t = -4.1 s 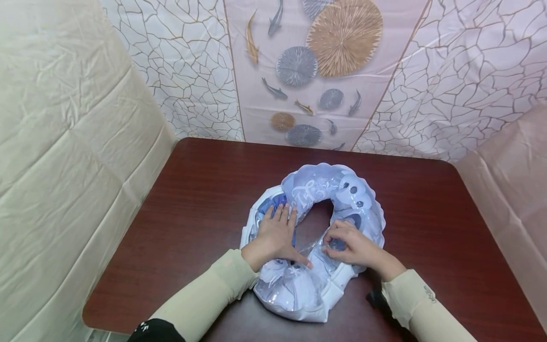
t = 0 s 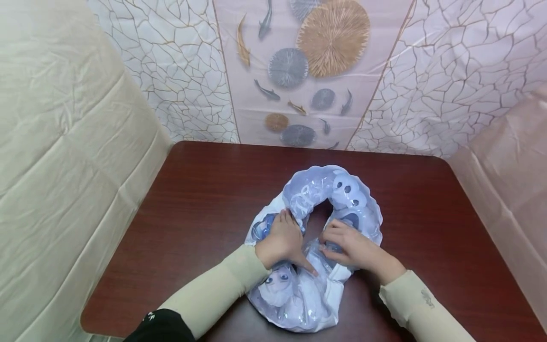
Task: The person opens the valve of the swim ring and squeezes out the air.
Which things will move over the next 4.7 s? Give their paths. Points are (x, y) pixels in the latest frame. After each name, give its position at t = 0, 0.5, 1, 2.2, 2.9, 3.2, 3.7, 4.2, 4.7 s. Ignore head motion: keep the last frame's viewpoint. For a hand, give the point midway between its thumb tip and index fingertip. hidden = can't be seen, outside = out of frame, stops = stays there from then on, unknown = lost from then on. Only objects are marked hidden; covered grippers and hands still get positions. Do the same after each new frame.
left hand: (309, 241) (304, 250) (315, 226) unknown

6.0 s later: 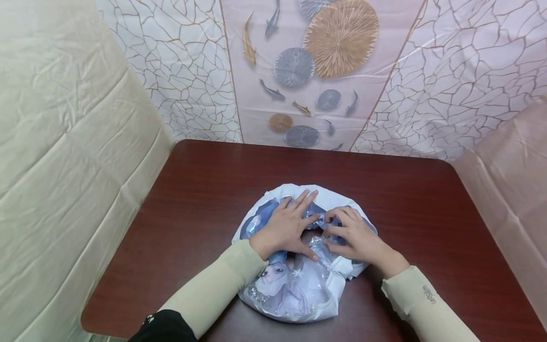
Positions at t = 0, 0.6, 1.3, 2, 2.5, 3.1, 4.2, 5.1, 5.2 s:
left hand: (324, 235) (321, 226) (321, 229) (320, 231) (320, 231) (283, 210) (298, 259) stops

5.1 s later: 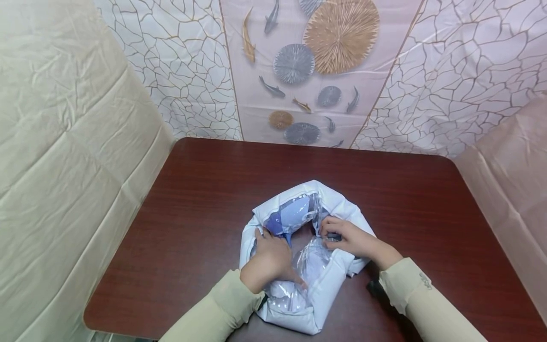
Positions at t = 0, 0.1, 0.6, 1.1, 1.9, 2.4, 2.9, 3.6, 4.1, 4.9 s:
left hand: (298, 260) (297, 260) (307, 212) (319, 242) (308, 243) unknown
right hand: (327, 241) (327, 242) (328, 241) (328, 242) (332, 239) (328, 238) (328, 239) (328, 240) (329, 240) (334, 217)

